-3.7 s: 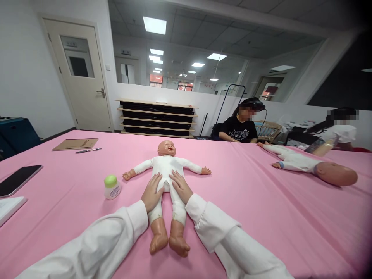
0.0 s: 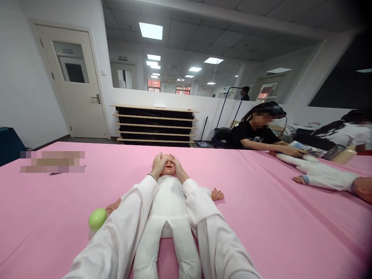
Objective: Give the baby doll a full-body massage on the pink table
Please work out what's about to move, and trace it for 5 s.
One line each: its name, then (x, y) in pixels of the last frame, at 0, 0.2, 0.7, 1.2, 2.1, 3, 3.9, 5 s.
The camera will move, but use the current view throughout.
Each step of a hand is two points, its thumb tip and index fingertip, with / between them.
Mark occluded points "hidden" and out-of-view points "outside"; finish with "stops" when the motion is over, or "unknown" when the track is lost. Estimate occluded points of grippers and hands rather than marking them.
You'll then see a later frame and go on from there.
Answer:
left hand: (166, 160)/(163, 152) (166, 160)/(164, 154) (163, 159)/(164, 154) (160, 158)/(164, 155) (164, 160)/(164, 155) (163, 158)/(163, 155) (163, 165)/(157, 157) (171, 173)/(161, 159)
right hand: (171, 159)/(170, 154) (170, 160)/(170, 156) (171, 161)/(170, 156) (174, 160)/(170, 156) (169, 160)/(170, 156) (171, 158)/(169, 156) (172, 163)/(178, 158) (169, 174)/(174, 160)

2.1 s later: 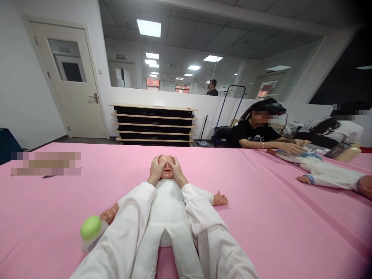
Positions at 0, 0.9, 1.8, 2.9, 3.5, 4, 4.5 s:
left hand: (163, 161)/(163, 155) (162, 158)/(163, 155) (162, 166)/(155, 157) (170, 175)/(160, 159) (170, 176)/(160, 161) (166, 173)/(160, 161) (164, 172)/(160, 162)
right hand: (169, 161)/(169, 156) (171, 159)/(169, 156) (172, 164)/(178, 159) (169, 176)/(174, 161) (168, 175)/(172, 162) (171, 172)/(173, 162) (173, 170)/(173, 163)

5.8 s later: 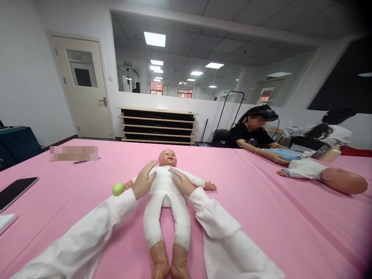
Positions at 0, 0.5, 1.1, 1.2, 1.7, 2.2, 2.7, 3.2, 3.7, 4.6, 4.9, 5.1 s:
small bottle with green cap: (119, 191) (129, 187) (130, 190) (125, 193) stops
left hand: (154, 172)/(157, 163) (131, 191)/(131, 176) (132, 192)/(131, 179) (125, 194)/(122, 182) outside/(205, 244) (187, 228)/(190, 196) (167, 187)/(173, 185) (167, 175)/(168, 169) (163, 176)/(165, 170) (166, 173)/(168, 168) (161, 176)/(163, 170) (161, 177)/(164, 172)
right hand: (171, 177)/(168, 169) (163, 187)/(155, 187) (173, 189)/(160, 187) (180, 192)/(164, 189) unknown

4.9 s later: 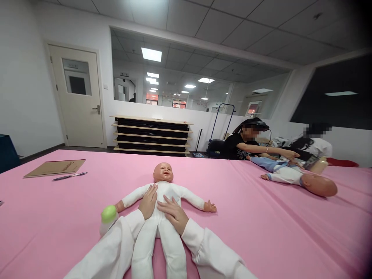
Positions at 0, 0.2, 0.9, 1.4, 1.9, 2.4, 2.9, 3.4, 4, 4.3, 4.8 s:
left hand: (156, 194)/(158, 186) (155, 195)/(158, 188) (170, 211)/(175, 203) (160, 204)/(163, 195) (161, 191)/(164, 184) (155, 193)/(159, 186) (171, 205)/(175, 195) (156, 194)/(158, 187) (169, 227)/(177, 216) (173, 205)/(178, 197) (162, 192)/(165, 184)
right hand: (164, 212)/(155, 206) (159, 210)/(152, 198) (171, 202)/(171, 190) (174, 205)/(172, 192) (169, 209)/(164, 198) (159, 201)/(158, 187) (168, 199)/(168, 187) (171, 221)/(162, 211) (167, 196)/(165, 187) (170, 216)/(169, 202) (160, 196)/(164, 185)

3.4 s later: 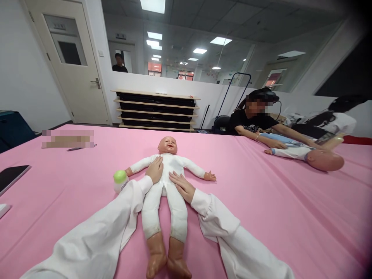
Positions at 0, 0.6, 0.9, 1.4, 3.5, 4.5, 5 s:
left hand: (162, 164)/(163, 158) (174, 188)/(181, 180) (178, 172)/(182, 167) (168, 162)/(170, 155) (147, 159)/(142, 155) (162, 198)/(170, 184) (161, 198)/(170, 185)
right hand: (175, 184)/(167, 176) (172, 166)/(171, 158) (175, 181)/(174, 170) (166, 165)/(169, 156) (192, 166)/(195, 161) (182, 212)/(170, 211) (169, 212)/(165, 194)

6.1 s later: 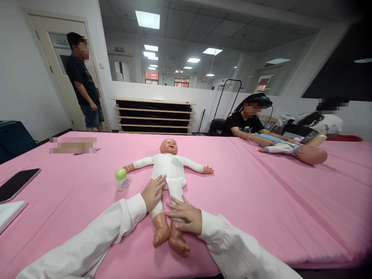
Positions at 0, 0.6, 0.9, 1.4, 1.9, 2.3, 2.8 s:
left hand: (161, 192)/(168, 181) (168, 201)/(171, 185) (160, 218)/(169, 212) (167, 192)/(169, 177) (155, 193)/(166, 200) (161, 218)/(169, 203) (160, 208)/(165, 196)
right hand: (174, 224)/(165, 212) (169, 181)/(164, 173) (169, 181)/(165, 173) (171, 181)/(166, 173) (168, 180)/(164, 171) (174, 216)/(169, 196) (175, 204)/(168, 192)

